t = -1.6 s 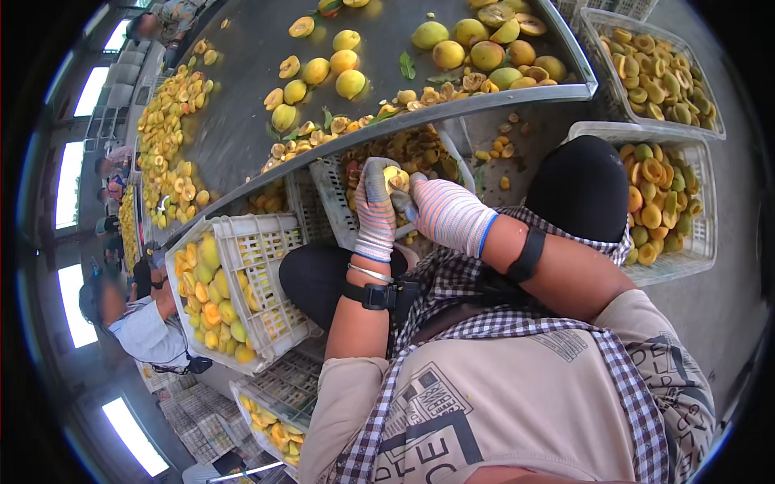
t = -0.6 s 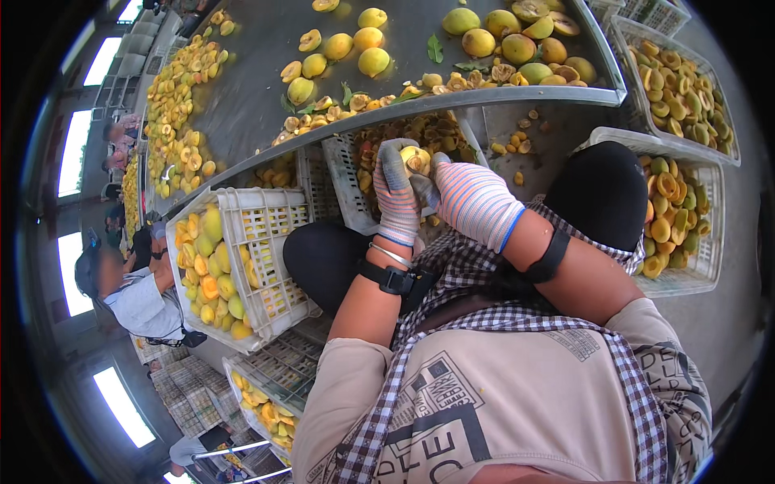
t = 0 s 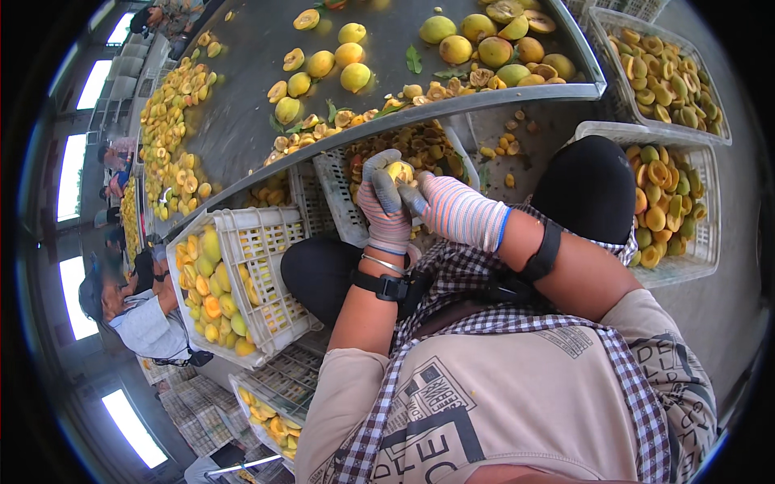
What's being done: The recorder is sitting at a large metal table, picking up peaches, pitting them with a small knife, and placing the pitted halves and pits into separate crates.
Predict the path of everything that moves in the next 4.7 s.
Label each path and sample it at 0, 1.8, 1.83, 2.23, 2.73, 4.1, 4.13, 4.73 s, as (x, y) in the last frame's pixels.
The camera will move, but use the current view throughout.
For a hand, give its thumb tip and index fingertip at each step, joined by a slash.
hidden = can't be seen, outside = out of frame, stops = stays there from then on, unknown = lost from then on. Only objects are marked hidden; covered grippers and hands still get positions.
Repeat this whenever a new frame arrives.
yellow peach half: (398, 174) (406, 174) (405, 174) (400, 175) (405, 176) (367, 149) (384, 133) hidden
left hand: (383, 172)/(392, 154) (392, 157)/(416, 164) (391, 157)/(415, 162) (380, 165)/(405, 158) (398, 159)/(413, 162) (346, 141)/(354, 124) (381, 130)/(381, 107) (402, 175)/(409, 174)
right hand: (411, 198)/(421, 187) (402, 202)/(413, 200) (403, 199)/(412, 202) (394, 189)/(408, 216) (415, 206)/(428, 199) (425, 210)/(422, 198) (423, 207)/(420, 196) (427, 204)/(424, 192)

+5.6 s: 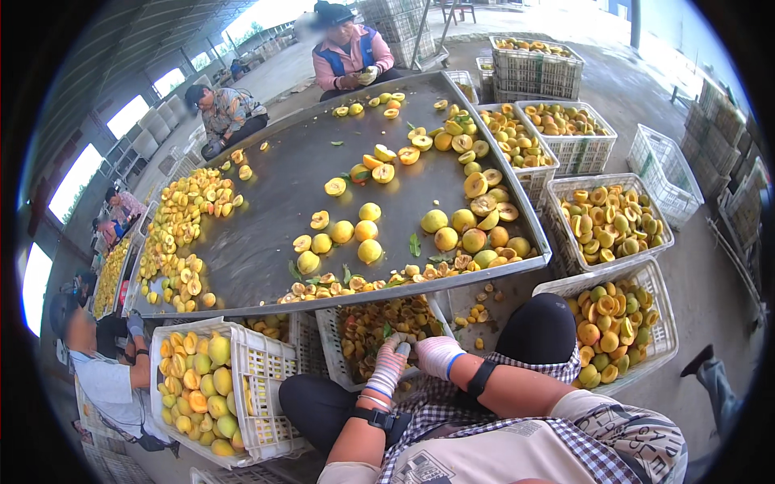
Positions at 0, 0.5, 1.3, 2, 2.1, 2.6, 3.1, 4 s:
yellow peach half: (369, 252) (369, 252) (369, 252) (369, 252) (369, 252) (369, 252) (376, 250) (377, 331)
left hand: (403, 337)/(410, 338) (410, 338)/(407, 335) (408, 337)/(409, 333) (407, 349)/(405, 323) (399, 349)/(395, 325) (330, 290)/(314, 278) (382, 256)/(365, 238) (368, 322)/(368, 316)
right hand: (423, 362)/(425, 358) (425, 355)/(427, 350) (427, 353)/(428, 348) (424, 349)/(426, 339) (422, 348)/(424, 339) (419, 360)/(423, 346) (412, 365)/(417, 353) (402, 352)/(409, 340)

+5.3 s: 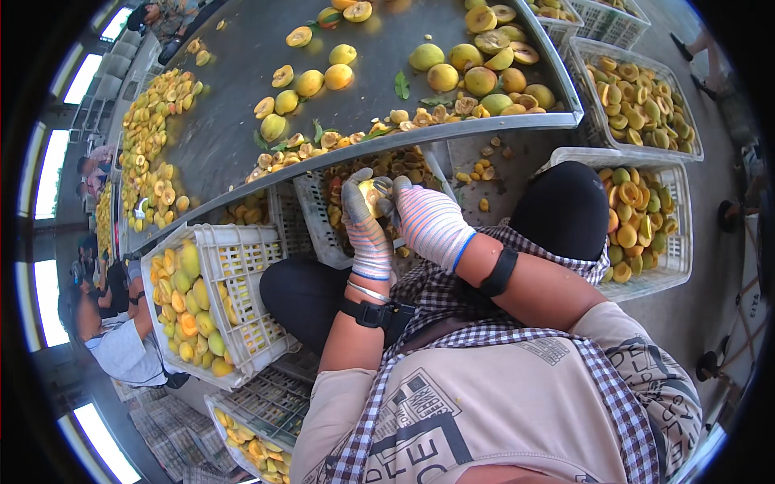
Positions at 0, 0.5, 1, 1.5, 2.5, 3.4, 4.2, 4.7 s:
yellow peach half: (372, 194) (378, 193) (386, 195) (393, 191) (384, 205) (388, 197) stops
left hand: (347, 184)/(369, 175) (356, 184)/(376, 177) (373, 172)/(392, 182) (372, 180)/(388, 186) (371, 188)/(383, 190) (368, 178)/(395, 182) (375, 177)/(399, 180) (365, 181)/(393, 180)
right hand: (397, 212)/(407, 196) (393, 214)/(406, 202) (399, 225)/(409, 212) (396, 227)/(406, 214) (387, 229)/(396, 222) (394, 221)/(410, 208) (387, 215)/(399, 210) (384, 215)/(400, 223)

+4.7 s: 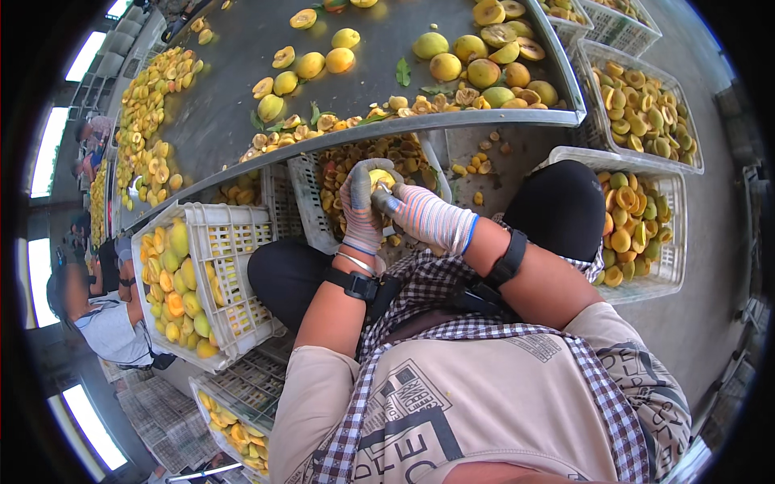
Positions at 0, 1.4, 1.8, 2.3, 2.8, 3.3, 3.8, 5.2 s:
small pitting knife: (384, 194) (381, 208) (374, 207) (377, 202) (381, 201) (386, 200) hidden (423, 57)
yellow peach half: (380, 181) (378, 191) (366, 195) (329, 184) (675, 182) hidden hidden hidden
orange-yellow peach half: (340, 60) (340, 60) (340, 60) (340, 60) (340, 60) (340, 60) (340, 60) (362, 76)
yellow-green peach half: (345, 39) (345, 39) (345, 39) (345, 39) (345, 39) (345, 39) (345, 39) (381, 29)
peach half with pit: (283, 57) (283, 57) (283, 57) (283, 57) (283, 57) (283, 57) (283, 57) (340, 35)
left hand: (358, 166)/(387, 166) (364, 177)/(382, 178) (346, 183)/(367, 179) (306, 183)/(314, 170) (531, 182)/(526, 138) (367, 194)/(366, 185) (353, 182)/(347, 174) (374, 62)/(367, 49)
right hand: (376, 202)/(391, 210) (376, 214)/(384, 209) (364, 206)/(371, 231) (370, 215)/(375, 206) (389, 202)/(391, 195) (401, 221)/(397, 208) (416, 203)/(414, 186) (411, 41)/(404, 61)

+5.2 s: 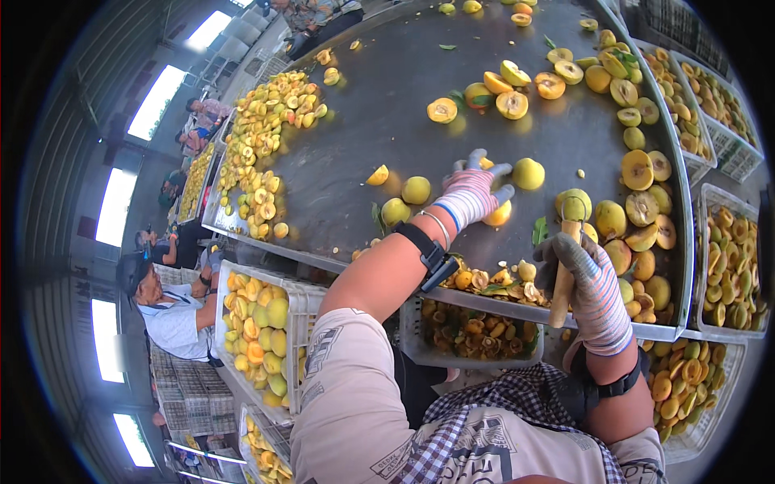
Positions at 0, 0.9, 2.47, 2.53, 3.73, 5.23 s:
small pitting knife: (567, 260) (584, 248) (578, 273) (574, 276) (468, 268) (481, 260)
orange-yellow peach half: (496, 212) (518, 263) (518, 263) (518, 263) (451, 251) (465, 250)
yellow-green peach half: (528, 174) (556, 169) hidden hidden hidden hidden
peach half with pit: (483, 166) (527, 200) hidden hidden hidden hidden
orange peach half with pit: (511, 105) (511, 105) (577, 172) (581, 185) hidden hidden
orange peach half with pit: (550, 85) (550, 85) (575, 114) stops
left hand: (510, 193)/(504, 169) (463, 117)/(443, 98) (573, 183)/(565, 153) (576, 197)/(571, 167) (420, 265)/(431, 240) (448, 268)/(444, 238)
right hand: (561, 241)/(547, 251) (579, 234)/(559, 249) (573, 258)/(552, 263) (567, 263)/(549, 264) (456, 268)/(460, 252) (469, 263)/(473, 245)

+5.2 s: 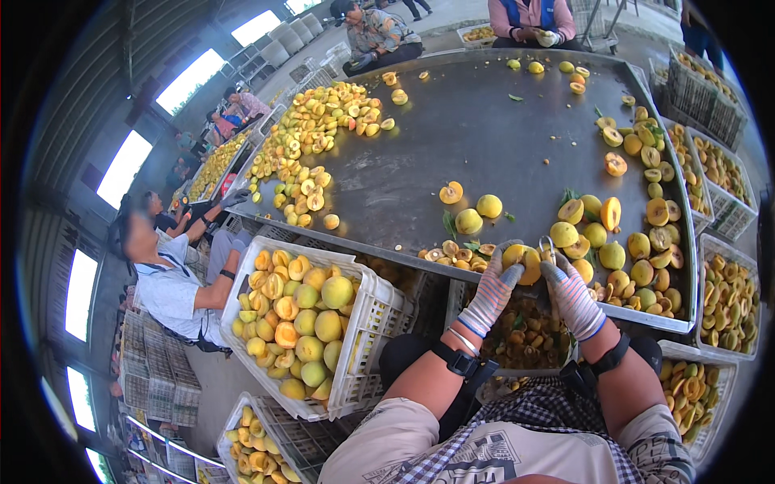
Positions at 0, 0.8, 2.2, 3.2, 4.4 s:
small pitting knife: (549, 264) (550, 262) (544, 263) (543, 279) (543, 289)
orange-yellow peach half: (522, 264) (524, 265) (523, 259) (527, 275) (526, 284)
left hand: (522, 268)/(520, 243) (520, 268)/(522, 244) (500, 252)/(515, 241) (518, 274)/(527, 258) (501, 268)/(531, 253)
right hand: (543, 263)/(540, 254) (545, 263)/(540, 252) (532, 275)/(544, 260) (524, 295)/(540, 263) (538, 304)/(559, 297)

